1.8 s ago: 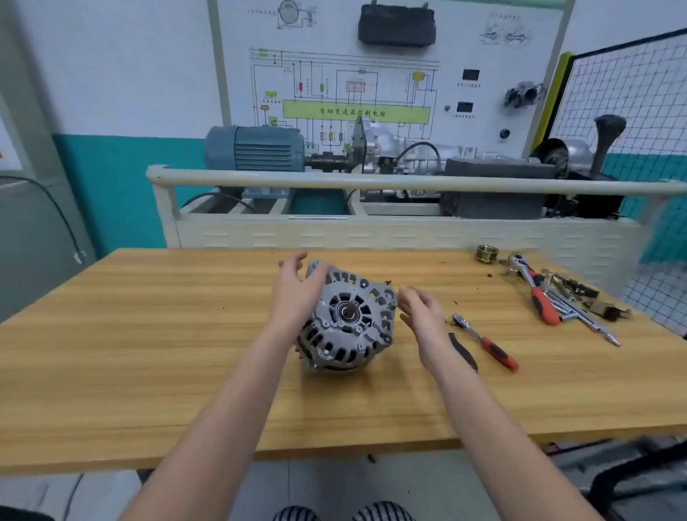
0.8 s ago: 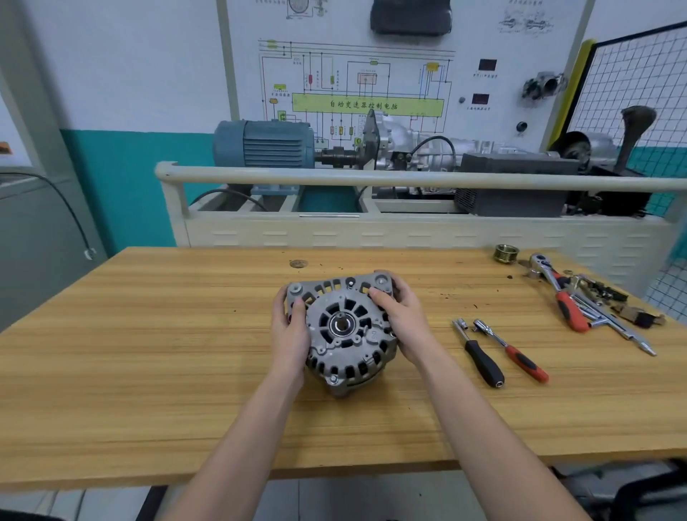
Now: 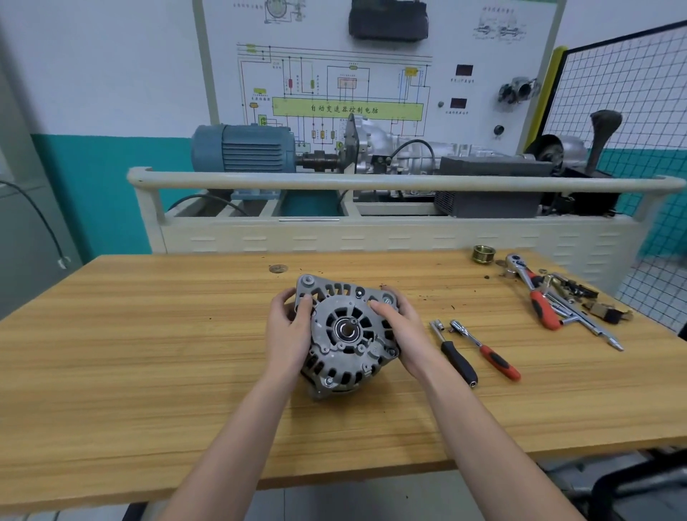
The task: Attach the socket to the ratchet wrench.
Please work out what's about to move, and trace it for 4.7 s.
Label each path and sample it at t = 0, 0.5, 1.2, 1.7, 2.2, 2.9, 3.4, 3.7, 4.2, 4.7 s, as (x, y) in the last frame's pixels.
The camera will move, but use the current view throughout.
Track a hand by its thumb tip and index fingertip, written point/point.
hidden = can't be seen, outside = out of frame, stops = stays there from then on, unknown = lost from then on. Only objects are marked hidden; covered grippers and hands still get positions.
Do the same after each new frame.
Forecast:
black-handled socket driver: (455, 356) (455, 356) (446, 348) (438, 314) (379, 281) (351, 273) (345, 275) (341, 275) (333, 277) (333, 279)
small red-handled ratchet wrench: (486, 350) (486, 350) (462, 328) (464, 316) (446, 311) (372, 272) (353, 275) (345, 278) (334, 276) (334, 269)
small chrome socket: (453, 329) (453, 329) (453, 326) (457, 313) (441, 307) (370, 223) (362, 218) (366, 221) (366, 228) (363, 242)
left hand: (308, 292)/(297, 285) (323, 294)/(302, 284) (455, 354)/(440, 338) (445, 308)/(434, 321) (388, 260)/(393, 267) (386, 273)/(369, 272) (361, 286)/(353, 288) (355, 284)/(349, 289) (345, 287)/(341, 286) (338, 287)/(329, 291)
right hand: (369, 302)/(379, 285) (389, 305)/(394, 301) (447, 331)/(453, 320) (449, 318)/(453, 323) (437, 316)/(441, 319) (365, 216)/(363, 222) (361, 207)/(359, 206) (368, 215)/(363, 210) (371, 228)/(357, 220) (367, 240)/(361, 231)

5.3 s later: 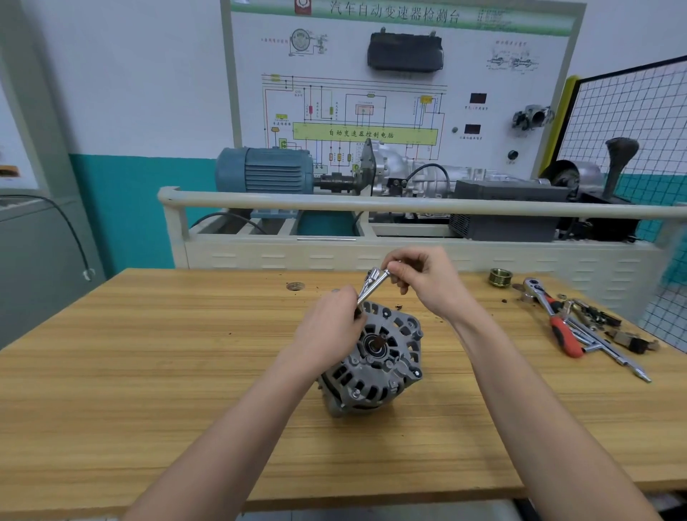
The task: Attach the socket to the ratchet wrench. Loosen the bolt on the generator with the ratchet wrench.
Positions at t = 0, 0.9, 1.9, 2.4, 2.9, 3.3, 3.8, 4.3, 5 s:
silver alternator (generator): (371, 360) (371, 360) (371, 360) (371, 360) (371, 360) (371, 360) (371, 360) (372, 357) (337, 354)
black-handled socket driver: (360, 301) (343, 293) (322, 267) (325, 266) (325, 264) (321, 250) (377, 246) (415, 268) (378, 280)
small red-handled ratchet wrench: (365, 290) (387, 298) (374, 295) (377, 303) (376, 299) (370, 265) (450, 247) (492, 236) (442, 227)
small chrome socket: (385, 273) (358, 242) hidden hidden hidden hidden hidden (387, 311) (354, 329)
left hand: (361, 309)/(355, 313) (370, 285)/(367, 303) (304, 256)/(315, 250) (306, 256)/(317, 251) (315, 253)/(324, 252) (314, 245)/(314, 242) (372, 244)/(382, 250) (365, 301)/(354, 286) (299, 310)/(298, 304)
right hand: (388, 268)/(380, 269) (394, 238)/(388, 243) (360, 254)/(349, 246) (358, 258)/(348, 255) (349, 260)/(342, 249) (369, 272)/(371, 266) (397, 224)/(385, 220) (428, 219)/(423, 228) (388, 214)/(383, 241)

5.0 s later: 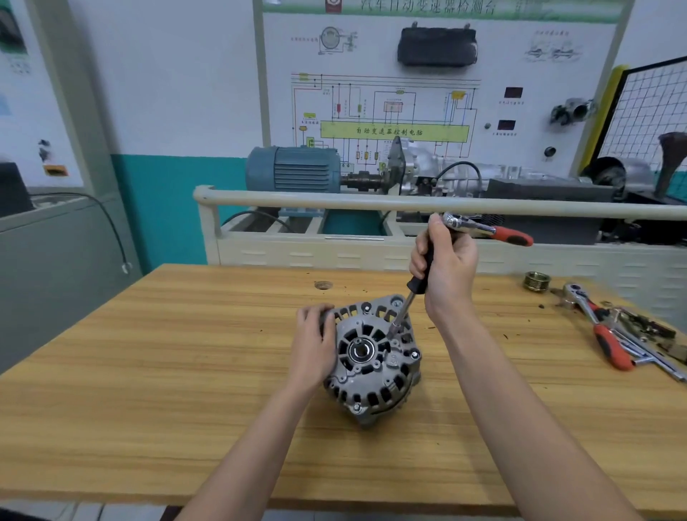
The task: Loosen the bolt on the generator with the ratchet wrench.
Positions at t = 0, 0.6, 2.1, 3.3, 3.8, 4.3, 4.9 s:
silver alternator (generator): (370, 357) (395, 364) (389, 364) (388, 365) (383, 365) (392, 366) (386, 367)
black-handled socket driver: (418, 284) (447, 291) (412, 286) (422, 275) (418, 276) (435, 276) (418, 278)
small red-handled ratchet wrench: (488, 230) (532, 241) (481, 229) (494, 220) (471, 208) (499, 222) (486, 217)
small chrome socket: (392, 333) (418, 337) (381, 336) (399, 315) (403, 318) (411, 317) (403, 318)
left hand: (332, 311)/(331, 304) (361, 306)/(366, 292) (341, 301)/(360, 303) (353, 289)/(349, 302) (356, 289)/(353, 295) (368, 292)/(362, 296) (358, 294)/(350, 298)
right hand: (429, 216)/(425, 243) (464, 225)/(460, 251) (425, 213)/(427, 246) (431, 212)/(431, 240) (412, 214)/(418, 247) (437, 218)/(445, 244) (416, 218)/(421, 248)

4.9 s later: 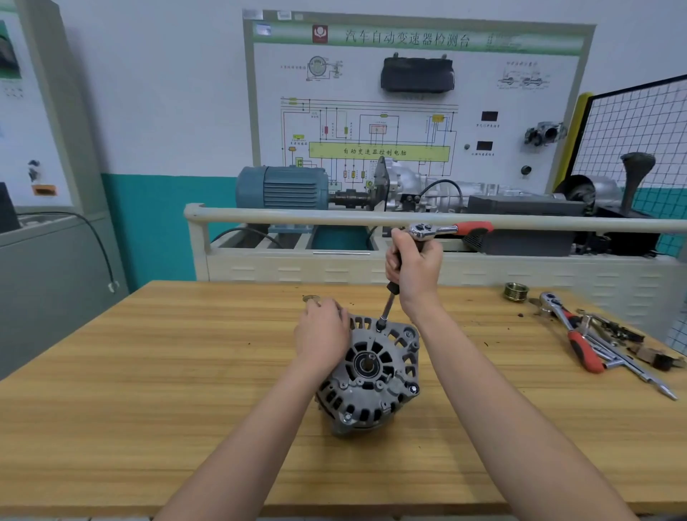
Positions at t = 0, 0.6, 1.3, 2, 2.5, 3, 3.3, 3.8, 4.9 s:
silver alternator (generator): (368, 374) (372, 371) (374, 373) (377, 371) (349, 379) (354, 382) (358, 382) (363, 382) (354, 379)
black-handled socket driver: (394, 287) (416, 288) (425, 296) (450, 303) (416, 312) (400, 312) (402, 310) (412, 309) (395, 278)
small red-handled ratchet wrench: (453, 229) (480, 247) (498, 258) (527, 267) (472, 256) (443, 257) (447, 259) (469, 264) (434, 241)
small chrome socket: (381, 324) (392, 328) (404, 332) (426, 345) (409, 358) hidden hidden hidden hidden
left hand: (341, 304)/(334, 308) (405, 319)/(399, 306) (401, 352)/(405, 321) (391, 359)/(364, 338) (346, 375)/(319, 327) (353, 375)/(340, 319) (352, 357)/(305, 326) (352, 360)/(302, 344) (330, 347)/(301, 360)
right hand: (391, 231)/(396, 258) (420, 238)/(425, 260) (431, 243)/(434, 265) (458, 251)/(462, 264) (408, 261)/(410, 275) (381, 273)/(386, 289) (384, 270)/(389, 286) (400, 267)/(403, 283) (359, 280)/(383, 286)

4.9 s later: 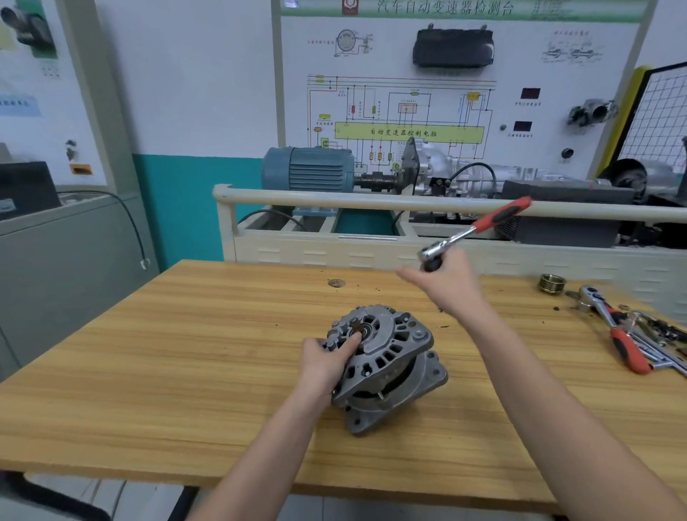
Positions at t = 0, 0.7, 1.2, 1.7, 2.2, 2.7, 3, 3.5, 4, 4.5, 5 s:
silver alternator (generator): (384, 365) (409, 365) (408, 364) (405, 360) (405, 361) (424, 366) (424, 366) (424, 366) (416, 362) (392, 334) (394, 331)
black-handled socket driver: (433, 265) (450, 313) (477, 284) (421, 329) (413, 333) (411, 326) (407, 321) (413, 336) (414, 336) (388, 305) (382, 301)
small red-handled ratchet wrench: (478, 227) (494, 287) (559, 207) (480, 257) (459, 259) (452, 264) (472, 276) (475, 291) (487, 296) (444, 265) (438, 271)
small chrome socket: hidden hidden (462, 330) (402, 375) (404, 377) (406, 378) (407, 378) (409, 379) (410, 378) (383, 341) (379, 337)
left hand: (361, 332)/(330, 344) (387, 325)/(362, 314) (400, 349)/(351, 324) (403, 334)/(364, 315) (377, 327)/(366, 292) (455, 348)/(435, 343) (444, 328)/(419, 353) (452, 302)/(432, 320) (452, 301)/(438, 321) (415, 272)/(405, 284) (409, 271)/(395, 280)
right hand: (394, 266)/(420, 273) (432, 300)/(439, 327) (467, 209)/(468, 252) (412, 259)/(420, 296) (392, 274)/(404, 307) (404, 306)/(392, 282) (535, 213)/(533, 248) (527, 242)/(542, 288) (415, 405)/(416, 314) (389, 360)/(391, 292) (479, 239)/(483, 283)

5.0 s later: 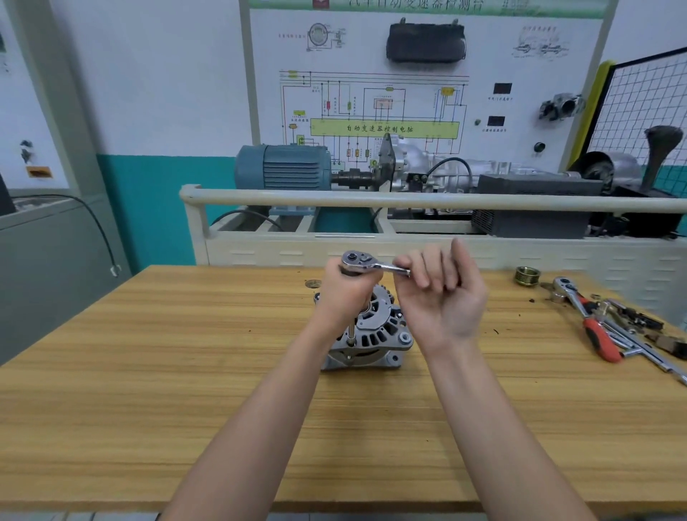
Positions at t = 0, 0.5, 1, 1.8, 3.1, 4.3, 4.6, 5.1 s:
small red-handled ratchet wrench: (406, 271) (397, 253) (424, 282) (421, 281) (395, 254) (420, 285) (395, 257) (420, 290)
left hand: (380, 271)/(365, 281) (400, 290)/(379, 302) (395, 279)/(378, 292) (386, 283)/(372, 290) (404, 293)/(372, 300) (380, 288)/(367, 297) (399, 297)/(378, 311) (382, 287)/(367, 295)
right hand: (446, 236)/(452, 282) (415, 210)/(435, 238) (461, 255)/(464, 291) (454, 251)/(460, 287) (400, 213)/(428, 232) (455, 249)/(459, 288) (403, 212)/(429, 235) (458, 257)/(459, 295)

